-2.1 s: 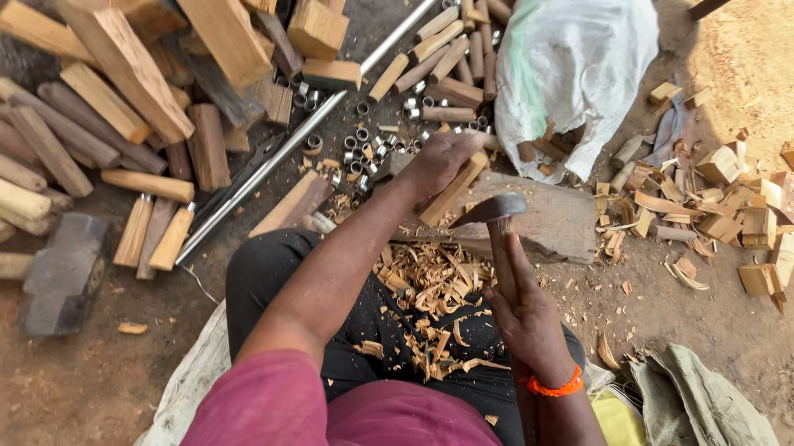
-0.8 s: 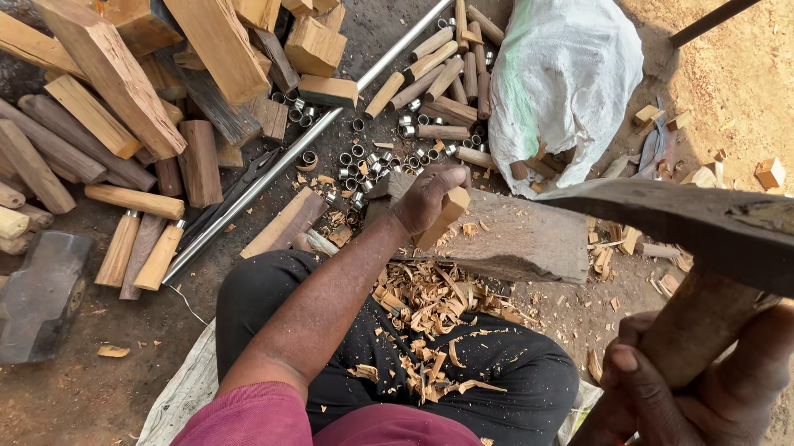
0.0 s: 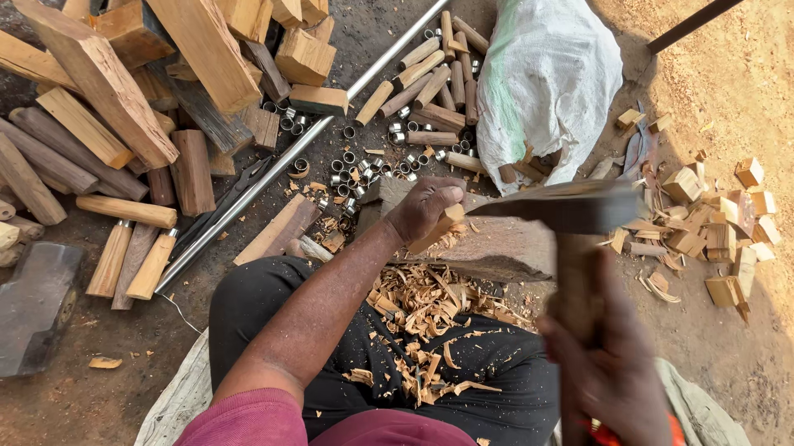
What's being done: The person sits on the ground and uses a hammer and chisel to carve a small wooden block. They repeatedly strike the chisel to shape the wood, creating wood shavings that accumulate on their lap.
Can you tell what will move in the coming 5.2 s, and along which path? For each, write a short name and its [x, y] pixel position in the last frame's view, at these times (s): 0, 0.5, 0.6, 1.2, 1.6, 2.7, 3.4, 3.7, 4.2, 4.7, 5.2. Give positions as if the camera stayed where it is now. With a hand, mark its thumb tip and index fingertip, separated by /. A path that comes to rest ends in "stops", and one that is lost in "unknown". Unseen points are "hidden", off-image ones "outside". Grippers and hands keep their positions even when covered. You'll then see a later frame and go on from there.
small light wooden block: [438, 228] [435, 226] [437, 229] [439, 229] [438, 227] [440, 221] [439, 211] [444, 216] [444, 217] [445, 214] [426, 210]
adze hammer with wooden handle: [577, 275] [622, 276] [759, 322] [709, 317] [726, 318] [706, 305] [484, 254] [621, 295] [659, 288] [584, 294] [508, 282]
left hand: [455, 191]/[456, 209] [453, 188]/[453, 205] [453, 190]/[450, 208] [458, 188]/[452, 207] [456, 185]/[450, 205] [462, 175]/[451, 195] [466, 164]/[460, 191] [467, 164]/[461, 189] [468, 165]/[454, 190] [469, 161]/[456, 184] [441, 142]/[450, 189]
right hand: [558, 335]/[624, 259] [572, 332]/[646, 258] [622, 354]/[707, 295] [587, 333]/[667, 265] [629, 350]/[748, 294] [587, 327]/[662, 260] [492, 308]/[522, 239] [576, 329]/[676, 264] [588, 329]/[694, 265] [544, 334]/[611, 271] [494, 317]/[526, 261]

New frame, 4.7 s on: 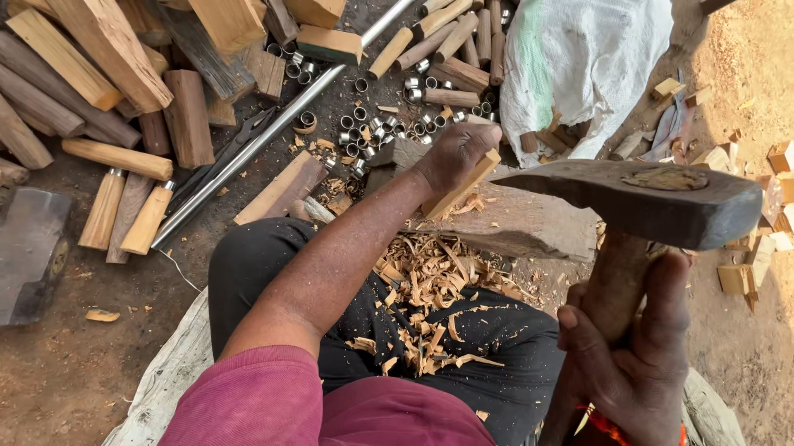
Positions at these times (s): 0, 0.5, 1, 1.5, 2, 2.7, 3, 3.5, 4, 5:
small light wooden block: [464, 186] [445, 181] [453, 183] [490, 201] [458, 224] [480, 214] [464, 194] [459, 175] [473, 175] [464, 185]
adze hammer with wooden handle: [617, 287] [526, 263] [528, 265] [535, 256] [532, 264] [531, 265] [535, 270] [534, 264] [534, 262] [563, 282]
left hand: [498, 129]/[479, 154] [470, 106]/[472, 159] [492, 179]/[483, 164] [468, 216]/[492, 191] [429, 248]/[445, 216] [470, 225]/[476, 215] [472, 189]/[480, 153] [499, 155]/[473, 146] [490, 129]/[495, 128] [482, 146]/[483, 161]
right hand: [567, 324]/[652, 265] [507, 297]/[549, 244] [507, 299]/[548, 249] [512, 294]/[555, 245] [512, 298]/[555, 249] [510, 294]/[551, 242] [514, 298]/[553, 248] [511, 296]/[559, 245] [509, 292]/[558, 243] [520, 312]/[578, 249]

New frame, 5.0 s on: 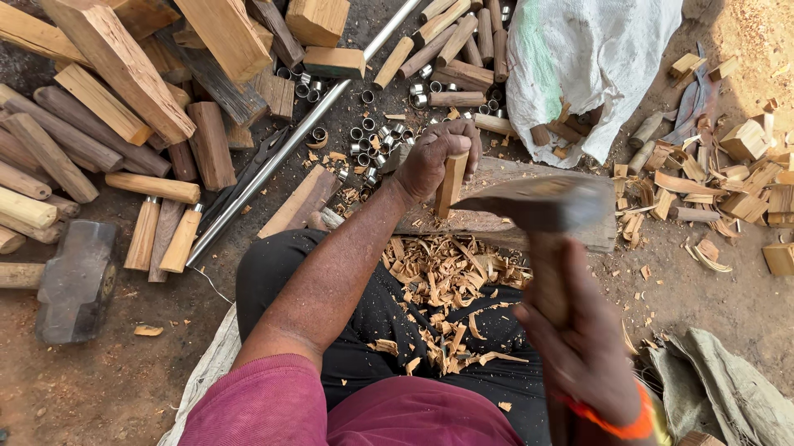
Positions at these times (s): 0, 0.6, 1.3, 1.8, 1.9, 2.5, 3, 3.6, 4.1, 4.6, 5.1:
adze hammer with wooden handle: [550, 273] [569, 267] [520, 263] [516, 258] [518, 251] [608, 249] [626, 260] [631, 284] [635, 285] [616, 287] [489, 231]
left hand: [464, 143]/[469, 158] [463, 143]/[469, 157] [475, 129]/[471, 141] [469, 148]/[470, 157] [471, 152]/[471, 162] [466, 157]/[465, 166] [462, 157]/[461, 166] [458, 158]/[463, 165] [461, 157]/[464, 166] [455, 152]/[461, 162] [449, 151]/[458, 164]
right hand: [512, 308]/[559, 236] [533, 314]/[596, 236] [499, 298]/[536, 239] [503, 295]/[533, 235] [507, 302]/[530, 235] [564, 294]/[651, 209] [571, 303]/[669, 212] [574, 315]/[668, 225] [576, 319]/[678, 243] [544, 301]/[606, 203] [485, 281]/[508, 205]

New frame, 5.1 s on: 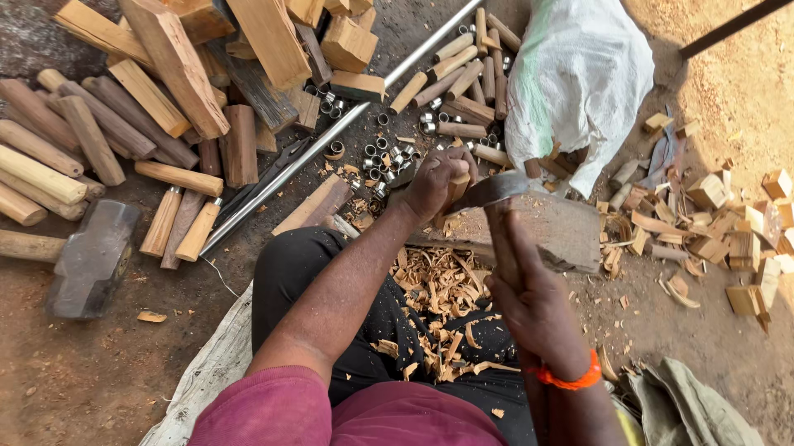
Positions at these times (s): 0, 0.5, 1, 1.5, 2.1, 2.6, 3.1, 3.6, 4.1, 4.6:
adze hammer with wooden handle: [501, 238] [475, 247] [483, 238] [479, 249] [506, 256] [600, 248] [615, 251] [572, 234] [562, 230] [556, 229]
left hand: [463, 166]/[469, 179] [459, 160]/[469, 173] [460, 157]/[467, 169] [456, 157]/[464, 170] [460, 147]/[463, 166] [466, 164]/[472, 180] [469, 166]/[473, 181] stops
right hand: [493, 284]/[521, 215] [473, 285]/[485, 217] [481, 283]/[496, 204] [475, 289]/[491, 226] [492, 290]/[522, 232] [548, 282]/[621, 205] [556, 270]/[649, 171] [572, 282]/[657, 198] [528, 271]/[570, 177] [560, 271]/[636, 188]

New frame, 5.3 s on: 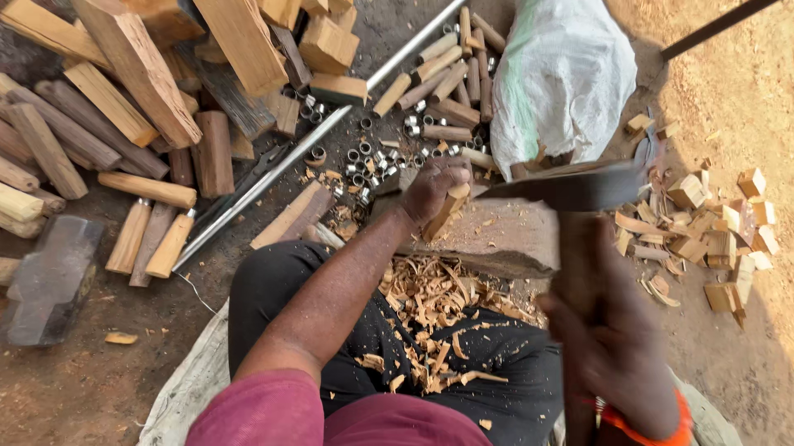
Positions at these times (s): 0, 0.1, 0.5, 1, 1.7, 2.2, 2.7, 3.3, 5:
adze hammer with wooden handle: [577, 260] [713, 298] [577, 255] [565, 258] [675, 297] [691, 299] [647, 299] [482, 255] [513, 282]
left hand: [470, 179]/[466, 191] [465, 174]/[464, 189] [464, 170]/[465, 187] [465, 169]/[466, 188] [460, 168]/[464, 183] [462, 169]/[466, 187] [457, 168]/[462, 184] [462, 165]/[460, 180] [448, 151]/[449, 172]
right hand: [537, 299]/[601, 201] [596, 317]/[700, 235] [540, 294]/[604, 206] [535, 305]/[588, 229] [601, 321]/[721, 245] [590, 329]/[674, 263] [581, 333]/[745, 301] [482, 297]/[497, 235] [529, 322]/[555, 271]

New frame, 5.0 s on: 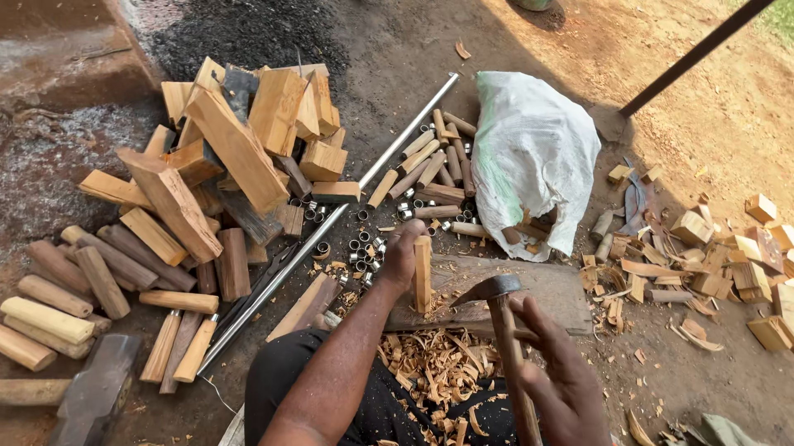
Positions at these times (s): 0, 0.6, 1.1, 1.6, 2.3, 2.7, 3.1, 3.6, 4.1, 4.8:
small light wooden block: [422, 274] [426, 284] [427, 257] [418, 262] [419, 266] [427, 255] [422, 260] [424, 258] [421, 261] [418, 262]
left hand: [420, 225]/[427, 241] [422, 230]/[430, 249] [412, 212]/[428, 219] [409, 223]/[426, 219] [425, 233]/[432, 235] [417, 216]/[439, 221] [429, 222]/[437, 226] [430, 220]/[434, 223] [436, 230]/[424, 223] [420, 217]/[415, 220]

